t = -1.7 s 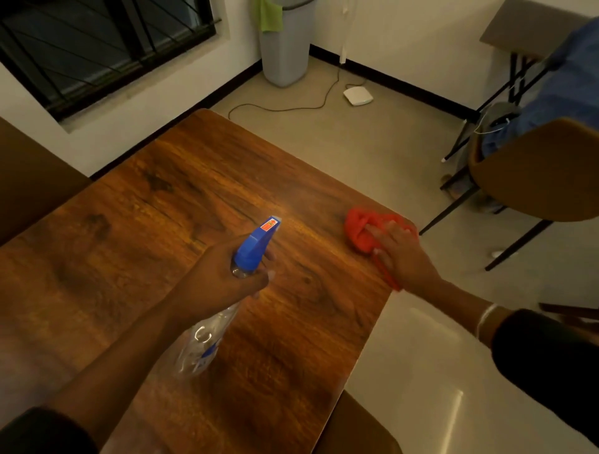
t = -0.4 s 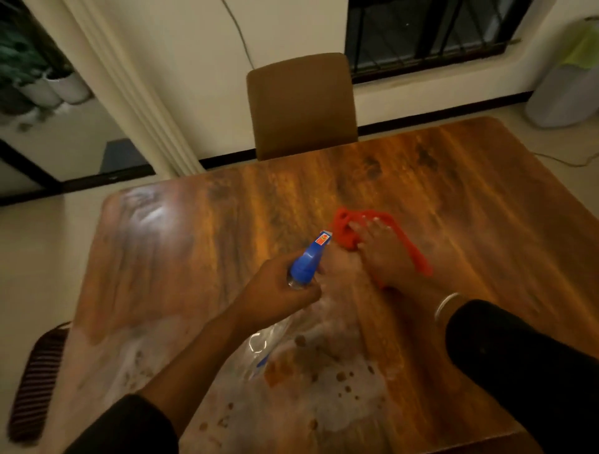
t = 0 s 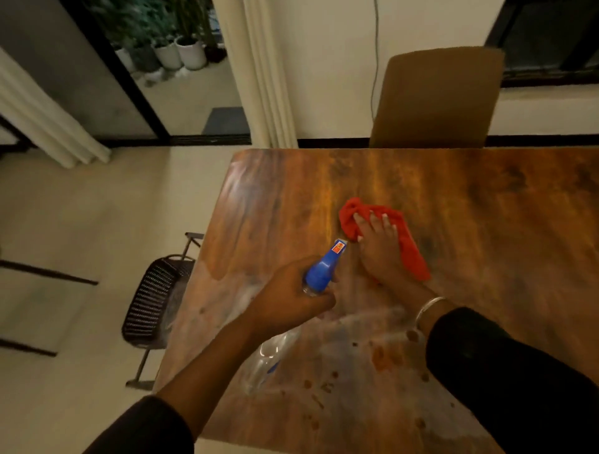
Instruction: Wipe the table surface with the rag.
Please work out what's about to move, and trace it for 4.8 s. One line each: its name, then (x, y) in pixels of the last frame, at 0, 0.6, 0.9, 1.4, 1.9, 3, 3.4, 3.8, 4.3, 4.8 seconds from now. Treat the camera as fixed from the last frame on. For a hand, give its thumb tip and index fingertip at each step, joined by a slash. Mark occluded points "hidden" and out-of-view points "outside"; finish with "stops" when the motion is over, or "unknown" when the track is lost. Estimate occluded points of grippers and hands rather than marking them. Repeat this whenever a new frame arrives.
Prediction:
clear spray bottle with blue nozzle: (289, 323) (132, 334) (94, 373) outside outside outside outside (76, 444) (89, 432) (106, 443)
red rag: (384, 234) (224, 249) (232, 261) (294, 252) (251, 325) (216, 282) (179, 382) (203, 292) (250, 267) (252, 348)
left hand: (328, 298)/(334, 282) (179, 295)/(177, 282) (142, 336)/(138, 328) (185, 453)/(186, 440) (170, 438)/(165, 424) (122, 427)/(119, 413) (108, 410)/(110, 394) (122, 402)/(122, 385) (133, 392)/(136, 377) (152, 397)/(157, 384)
right hand: (360, 237)/(357, 212) (207, 260)/(203, 239) (217, 268)/(207, 249) (287, 257)/(283, 230) (238, 350)/(222, 325) (192, 287)/(192, 271) (176, 407)/(144, 390) (181, 310)/(175, 289) (245, 268)/(237, 249) (259, 364)/(233, 346)

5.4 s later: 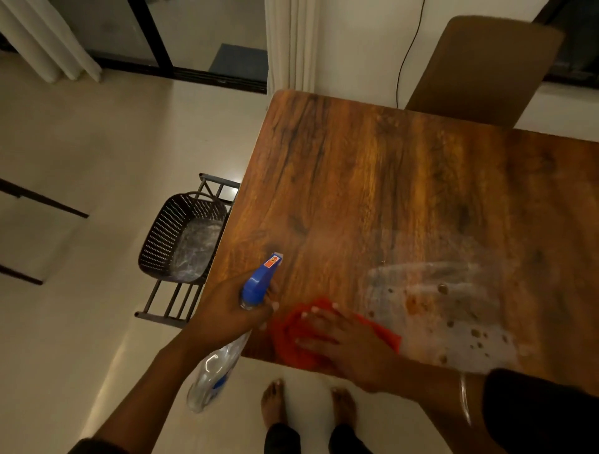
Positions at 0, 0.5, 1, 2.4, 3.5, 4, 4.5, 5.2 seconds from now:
clear spray bottle with blue nozzle: (233, 337) (266, 322) (275, 318) (371, 355) (350, 328) (322, 295) (372, 283) (375, 264)
red rag: (326, 335) (357, 290) (392, 224) (534, 366) (377, 350) (445, 295) (560, 297) (520, 242)
left hand: (275, 303)/(275, 291) (309, 291)/(309, 280) (316, 291)/(319, 278) (424, 353)/(434, 354) (402, 325)/(407, 320) (374, 291)/(369, 283) (424, 280)/(423, 274) (424, 254)/(411, 248)
right hand: (321, 357)/(296, 338) (342, 308)/(324, 284) (381, 222)/(374, 201) (517, 351)/(518, 328) (345, 368)/(365, 326) (423, 274)/(441, 256) (557, 281)/(572, 265) (516, 230)/(521, 212)

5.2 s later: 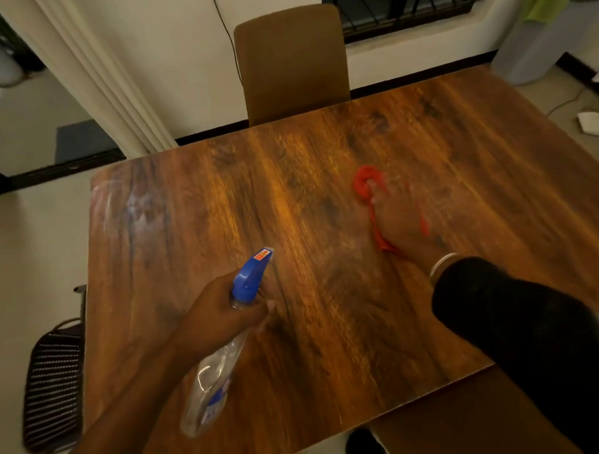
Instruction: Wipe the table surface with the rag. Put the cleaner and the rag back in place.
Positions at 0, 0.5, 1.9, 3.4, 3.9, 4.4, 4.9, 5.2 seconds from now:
clear spray bottle with blue nozzle: (226, 344) (289, 327) (193, 309) outside outside (51, 412) (50, 399) (50, 399)
red rag: (386, 208) (330, 364) (282, 279) hidden (31, 315) (51, 331) (6, 335) (13, 335)
left hand: (271, 303)/(265, 295) (339, 300)/(336, 282) (225, 260)/(220, 251) outside outside (55, 392)/(47, 392) outside outside
right hand: (376, 199)/(373, 180) (303, 398)/(283, 363) (262, 308)/(237, 300) unknown

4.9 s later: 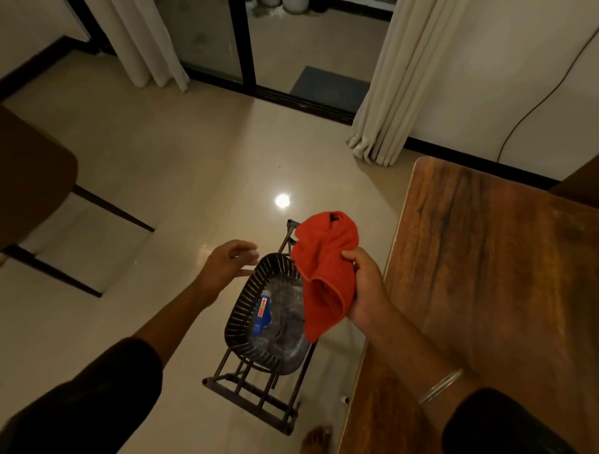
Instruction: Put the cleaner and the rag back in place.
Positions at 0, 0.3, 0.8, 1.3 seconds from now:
red rag: (325, 270) (308, 263) (302, 266) (303, 265)
left hand: (256, 253)/(256, 249) (290, 239)/(294, 240) (281, 259)/(278, 262) (298, 265)/(304, 244)
right hand: (336, 252)/(329, 248) (326, 237)/(321, 248) (306, 260)/(322, 245) (297, 268)/(302, 254)

